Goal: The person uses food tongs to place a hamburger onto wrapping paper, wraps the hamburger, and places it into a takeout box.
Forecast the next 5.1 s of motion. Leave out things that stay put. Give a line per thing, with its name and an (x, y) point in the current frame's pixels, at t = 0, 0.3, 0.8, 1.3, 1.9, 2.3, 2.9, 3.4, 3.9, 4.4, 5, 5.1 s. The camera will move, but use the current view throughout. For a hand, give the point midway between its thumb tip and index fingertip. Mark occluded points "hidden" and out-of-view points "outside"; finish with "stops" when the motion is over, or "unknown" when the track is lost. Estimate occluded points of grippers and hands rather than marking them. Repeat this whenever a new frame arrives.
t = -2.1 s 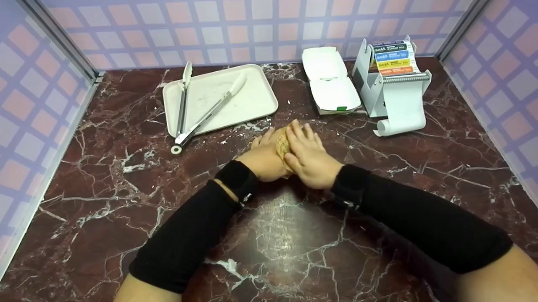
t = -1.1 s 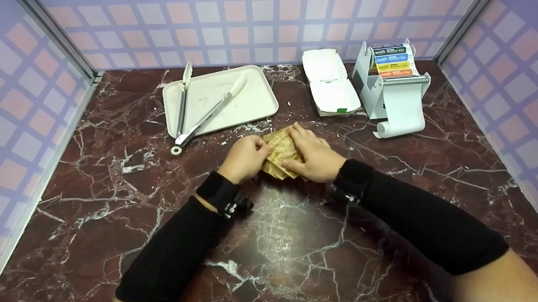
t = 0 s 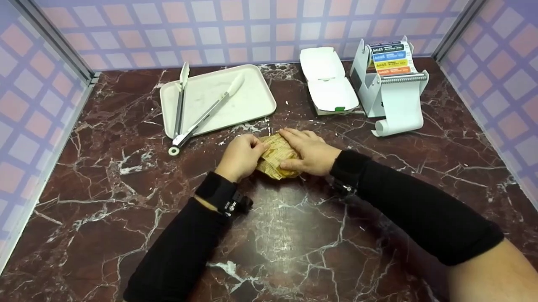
left hand: (261, 145) (262, 145) (287, 155) (289, 158) (287, 154) stops
right hand: (278, 143) (277, 148) (277, 150) (280, 153) (299, 125) (403, 88) (406, 99) (407, 107) (410, 108) (410, 113) stops

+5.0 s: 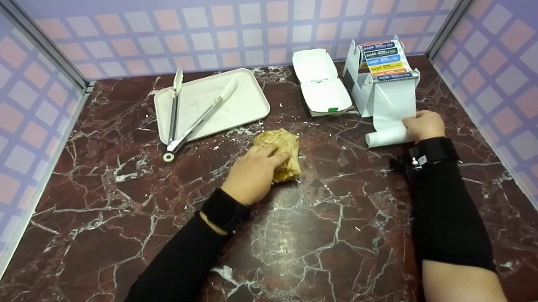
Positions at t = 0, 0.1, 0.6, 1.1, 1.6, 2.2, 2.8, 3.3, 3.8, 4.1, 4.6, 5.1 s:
hamburger wrapped in brown paper: (278, 154) (278, 153) (279, 154) (278, 154) (278, 154) (278, 154) (279, 153) (269, 152) (268, 159) stops
left hand: (279, 157) (279, 157) (279, 158) (281, 158) (280, 158) (281, 157) (283, 158) (283, 166) (282, 171) (281, 171) (279, 174) (278, 178)
right hand: (404, 115) (403, 115) (411, 91) (386, 75) (387, 74) (402, 56) (314, 93) (264, 123) (256, 135) (257, 133) (254, 138) (254, 143)

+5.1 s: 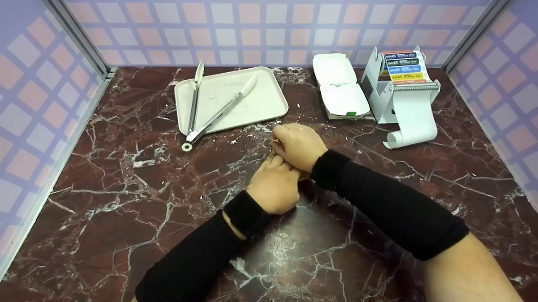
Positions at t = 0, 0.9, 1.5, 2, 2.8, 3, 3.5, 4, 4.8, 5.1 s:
dark blue label sticker: hidden (267, 145) (277, 150) (272, 151) (277, 143) (277, 143) (276, 141) (280, 138) (287, 144) (288, 143)
right hand: (274, 139) (269, 145) (287, 141) (290, 142) (297, 143) (298, 143) (295, 148) (293, 150) (293, 156) (290, 153)

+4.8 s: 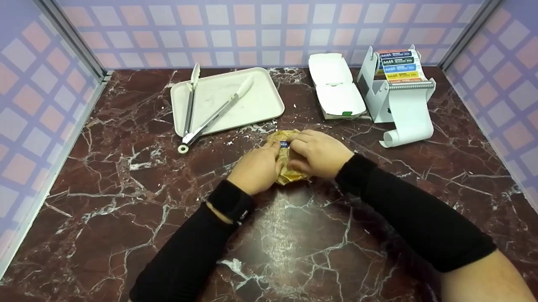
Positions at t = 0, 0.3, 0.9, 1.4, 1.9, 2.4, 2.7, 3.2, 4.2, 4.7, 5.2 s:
hamburger wrapped in brown paper: (287, 158) (287, 158) (286, 157) (285, 157) (285, 157) (293, 156) (294, 155) (288, 164) (278, 170) (261, 158) (262, 134)
green and white clamshell takeout box: (335, 86) (335, 86) (335, 86) (335, 86) (335, 86) (336, 86) (335, 86) (337, 97) (325, 124) (313, 127) (304, 134)
dark blue label sticker: (282, 144) (283, 144) (284, 144) (282, 144) (282, 142) (287, 142) (288, 142) (282, 147) (272, 157) (253, 143) (249, 124)
left hand: (279, 148) (279, 147) (281, 149) (281, 149) (280, 148) (289, 146) (296, 154) (289, 162) (274, 165) (262, 152) (260, 129)
right hand: (288, 157) (286, 154) (283, 151) (282, 153) (283, 151) (324, 109) (325, 109) (320, 117) (335, 136) (321, 147) (325, 139)

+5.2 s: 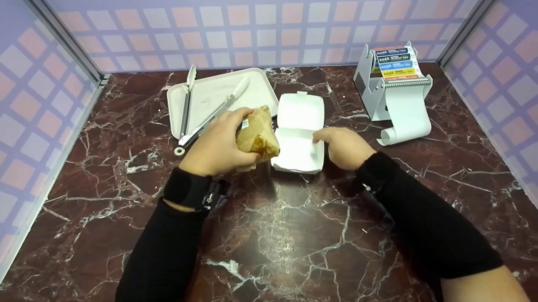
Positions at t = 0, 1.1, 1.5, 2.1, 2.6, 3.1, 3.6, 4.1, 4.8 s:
hamburger wrapped in brown paper: (256, 135) (308, 147) (309, 153) (300, 155) (299, 156) (299, 158) (300, 159) (303, 157) (304, 156)
green and white clamshell takeout box: (299, 133) (304, 123) (303, 127) (303, 128) stops
dark blue label sticker: (243, 125) (306, 132) (306, 138) (295, 139) (296, 141) (298, 141) (301, 144) stops
left hand: (255, 130) (305, 138) (308, 146) (297, 138) (284, 150) (289, 149) (295, 152) stops
right hand: (322, 139) (325, 126) (321, 127) (305, 142) (303, 149) (302, 151) (300, 152) (321, 113) (319, 105)

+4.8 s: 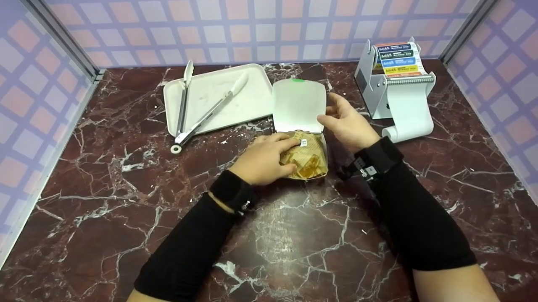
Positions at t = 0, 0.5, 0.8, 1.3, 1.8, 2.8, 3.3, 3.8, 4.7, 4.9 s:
green and white clamshell takeout box: (300, 129) (301, 135) (297, 138) (293, 141) (294, 140) (294, 140) (291, 137) stops
left hand: (296, 150) (296, 147) (290, 146) (272, 139) (280, 139) (279, 140) (276, 137) stops
right hand: (319, 103) (315, 112) (313, 124) (314, 132) (309, 136) (309, 140) (302, 137) stops

